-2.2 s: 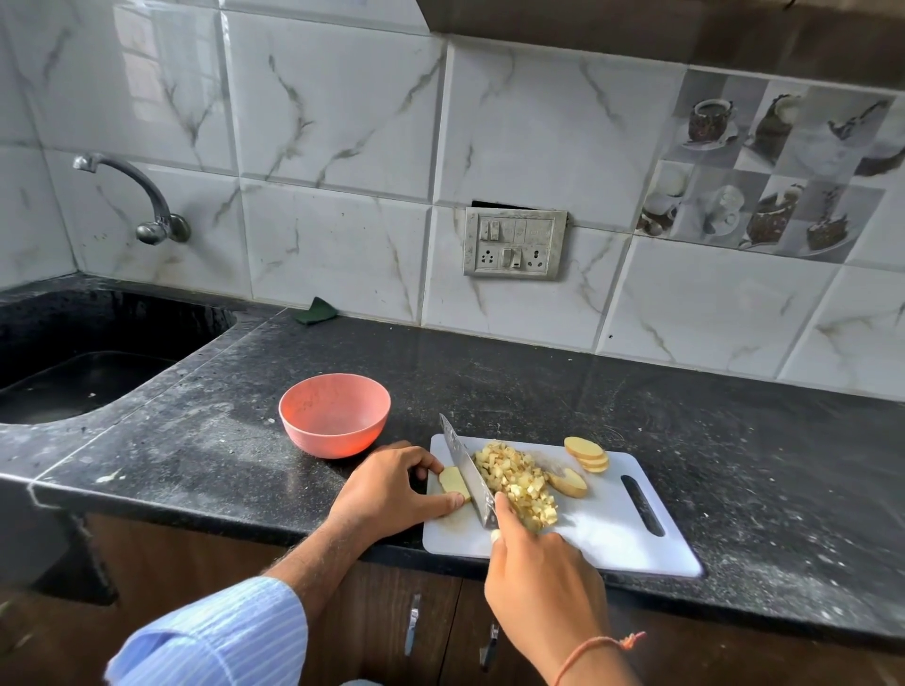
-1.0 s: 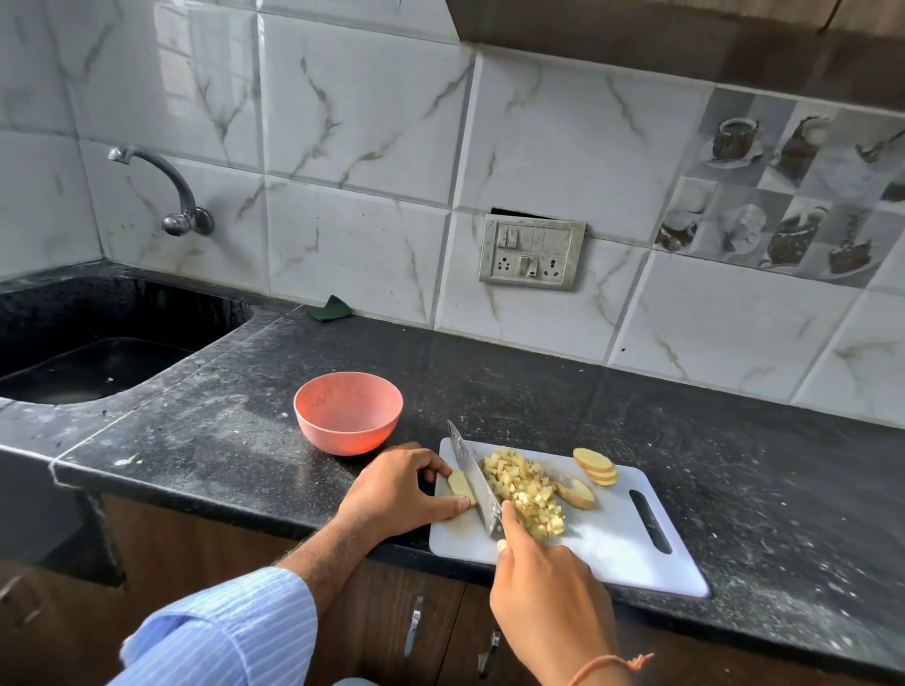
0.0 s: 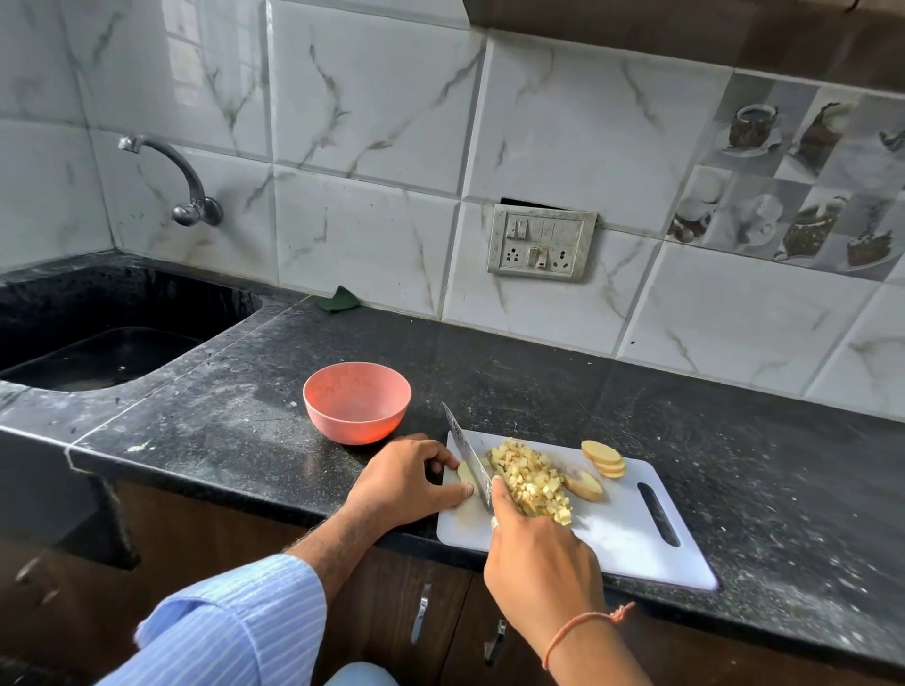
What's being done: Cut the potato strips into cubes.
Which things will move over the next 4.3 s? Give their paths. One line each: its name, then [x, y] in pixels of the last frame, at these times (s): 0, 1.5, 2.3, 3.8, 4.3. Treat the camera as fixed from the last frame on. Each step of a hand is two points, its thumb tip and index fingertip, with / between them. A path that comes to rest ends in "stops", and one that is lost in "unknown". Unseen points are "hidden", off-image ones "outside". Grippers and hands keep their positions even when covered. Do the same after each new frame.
kitchen knife with black handle: [477, 471] [478, 480] [470, 479] [529, 425] [557, 419]
left hand: [473, 488]/[456, 465] [459, 475]/[453, 470] [456, 473]/[454, 473] [507, 393]/[525, 404] [511, 409]/[515, 399]
right hand: [501, 518]/[503, 455] [500, 514]/[512, 461] [486, 520]/[498, 457] [568, 471]/[545, 501] [587, 467]/[562, 493]

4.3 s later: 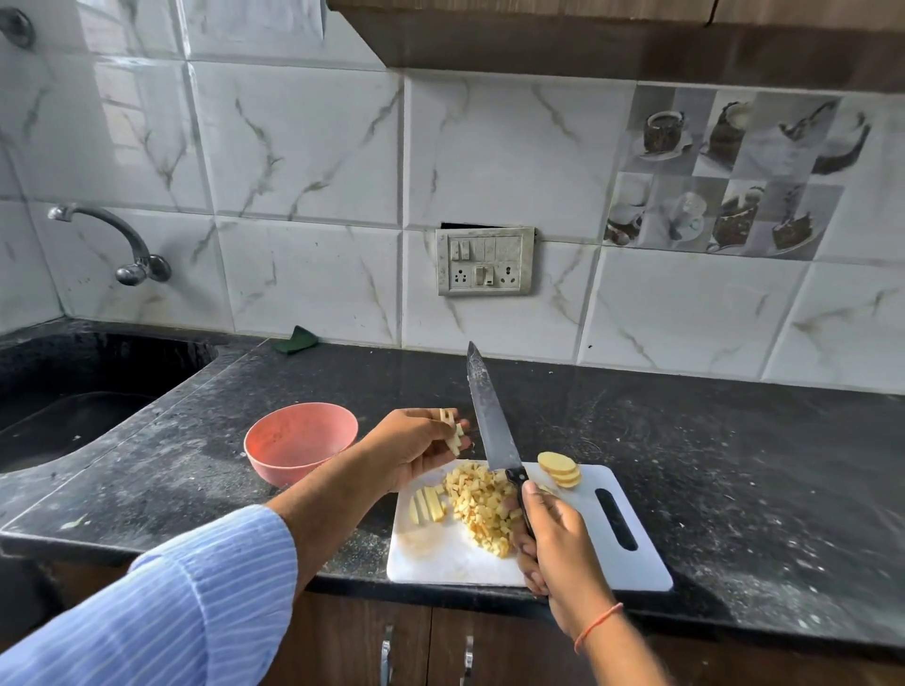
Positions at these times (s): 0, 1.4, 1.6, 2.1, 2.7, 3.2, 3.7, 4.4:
kitchen knife with black handle: [498, 437] [511, 432] [511, 432] [506, 433] [448, 499] [445, 497] [440, 505] [438, 506]
potato slice cut into strips: [427, 505] [413, 517] [413, 518] [413, 514] [411, 512] [410, 512] [414, 512] [416, 508]
left hand: [455, 432]/[460, 421] [410, 491]/[434, 494] [412, 487]/[426, 486] [417, 523]/[426, 498] [419, 514]/[417, 492] [360, 500]/[397, 487] [378, 501]/[403, 489] [421, 512]/[417, 483]
right hand: [529, 482]/[510, 512] [541, 486]/[514, 511] [541, 486]/[515, 511] [536, 486]/[514, 513] [474, 525]/[485, 555] [465, 527]/[477, 522] [457, 533]/[470, 531] [454, 532]/[464, 536]

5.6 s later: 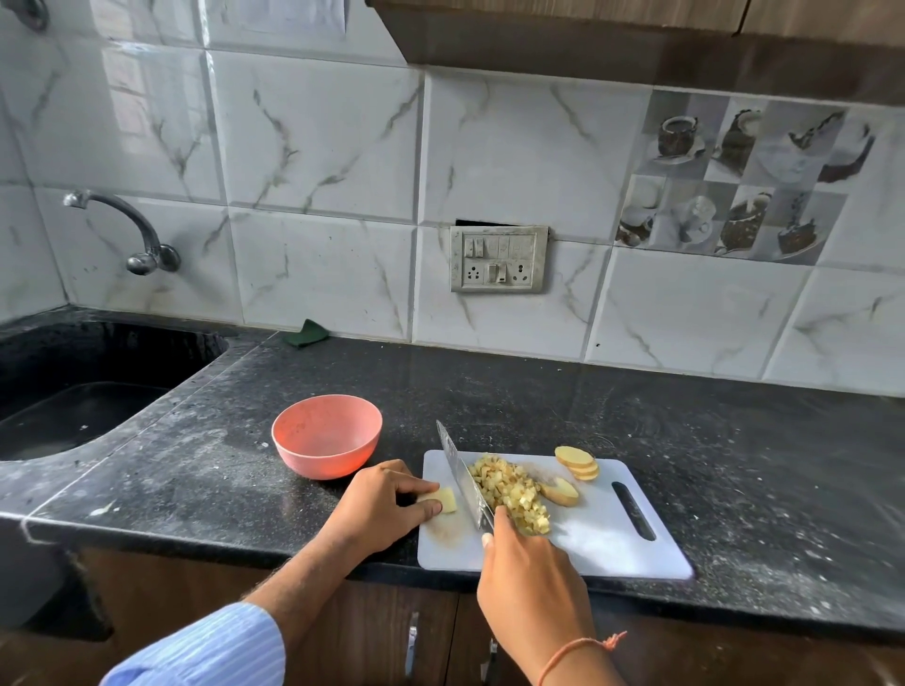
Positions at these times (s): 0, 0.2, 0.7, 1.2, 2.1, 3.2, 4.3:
kitchen knife with black handle: [471, 492] [461, 495] [458, 500] [461, 485] [467, 496] [453, 494] [450, 495]
right hand: [491, 528]/[499, 483] [480, 530]/[489, 486] [490, 549]/[492, 488] [481, 521]/[492, 476] [494, 537]/[502, 488] [472, 538]/[481, 485] [469, 536]/[479, 484]

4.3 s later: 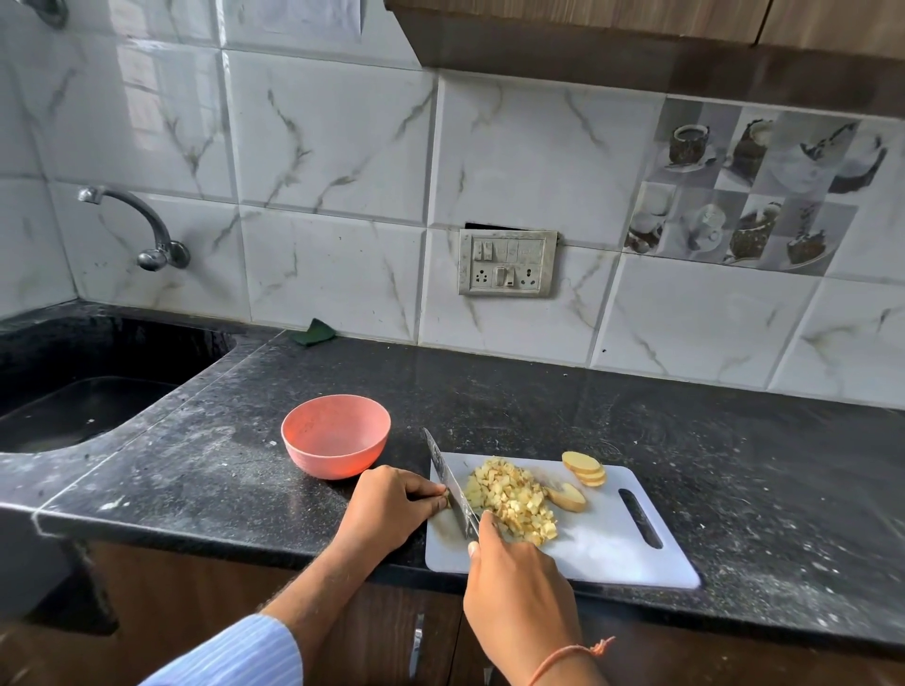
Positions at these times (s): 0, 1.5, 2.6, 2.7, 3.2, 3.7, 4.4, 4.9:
kitchen knife with black handle: [460, 498] [604, 440] [616, 435] [616, 437] [599, 442] [491, 499] [502, 510] [487, 504]
oval potato slice: [567, 496] [567, 496] [581, 458] [569, 450] [437, 471] [440, 472] [445, 494] [453, 498]
left hand: [445, 504]/[444, 491] [499, 442]/[507, 434] [583, 450]/[559, 464] [562, 431]/[548, 453] [417, 461]/[428, 484] [418, 459]/[420, 491] [437, 491]/[440, 483] [449, 506]/[447, 472]
right hand: [478, 540]/[487, 488] [633, 495]/[620, 479] [643, 489]/[629, 470] [644, 489]/[629, 471] [625, 494]/[611, 475] [513, 529]/[512, 534] [524, 541]/[523, 529] [509, 539]/[510, 505]

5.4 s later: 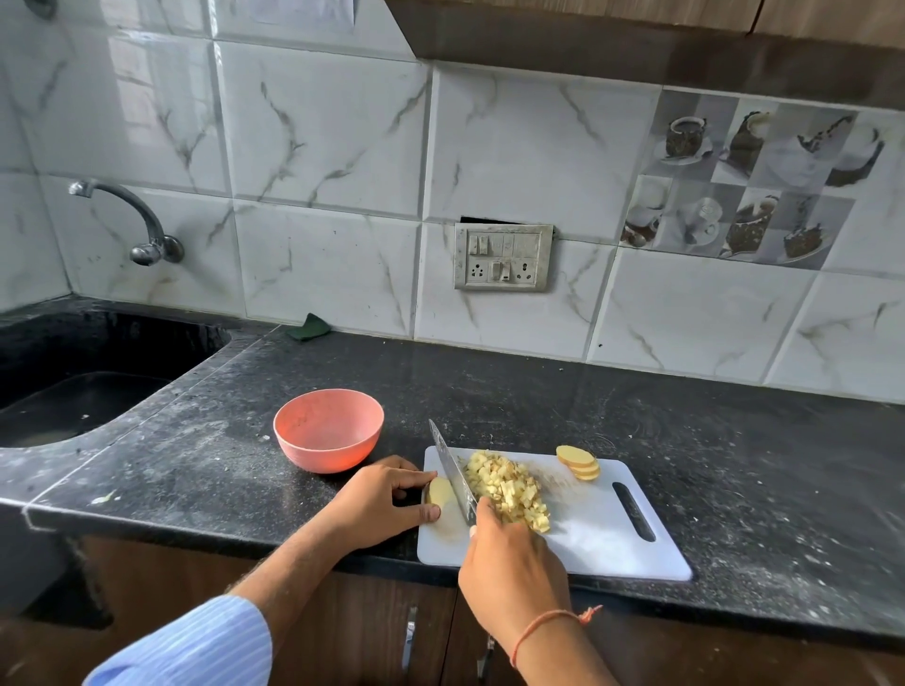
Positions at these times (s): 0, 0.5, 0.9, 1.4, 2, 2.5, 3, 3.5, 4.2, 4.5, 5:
kitchen knife with black handle: [461, 485] [468, 491] [454, 482] [464, 497] [454, 484] [458, 490] [454, 500] [457, 490] [455, 498] [453, 492] [456, 507]
right hand: [481, 533]/[486, 481] [489, 528]/[499, 479] [479, 519]/[482, 474] [487, 531]/[496, 482] [473, 515]/[478, 473] [480, 525]/[491, 476] [475, 547]/[483, 487] [473, 526]/[486, 476] [476, 536]/[489, 480] [470, 532]/[479, 480] [478, 551]/[490, 489]

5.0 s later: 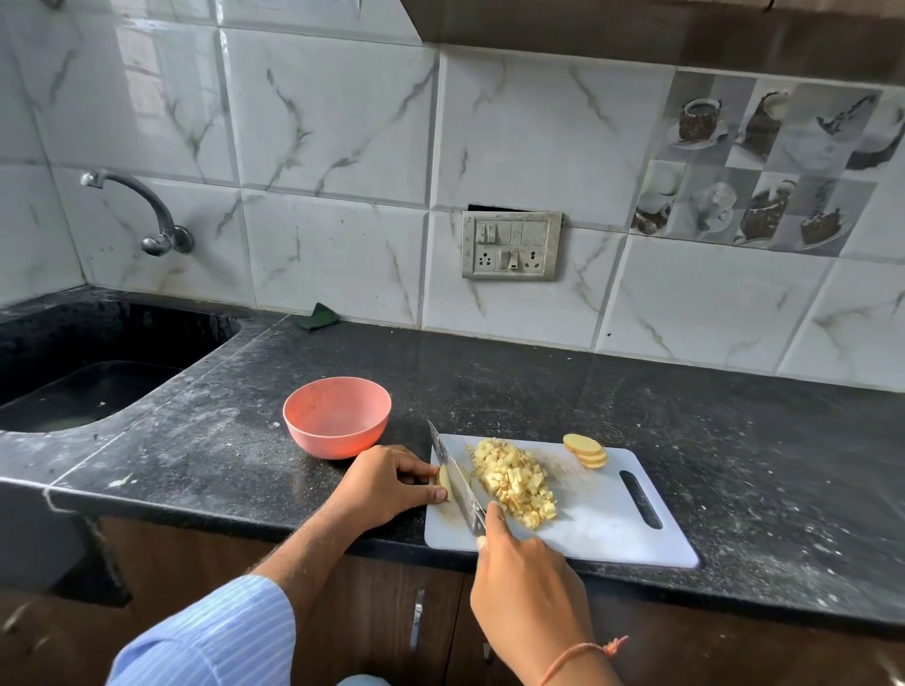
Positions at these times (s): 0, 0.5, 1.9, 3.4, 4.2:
kitchen knife with black handle: [462, 492] [454, 475] [445, 472] [501, 427] [523, 421]
oval potato slice: [444, 482] [443, 482] [450, 477] [461, 477] [464, 476]
left hand: [448, 494]/[438, 470] [446, 496]/[438, 471] [443, 493]/[437, 475] [484, 409]/[488, 413] [452, 460]/[477, 452]
right hand: [485, 535]/[497, 476] [473, 516]/[482, 465] [469, 526]/[473, 464] [540, 466]/[532, 505] [554, 463]/[539, 502]

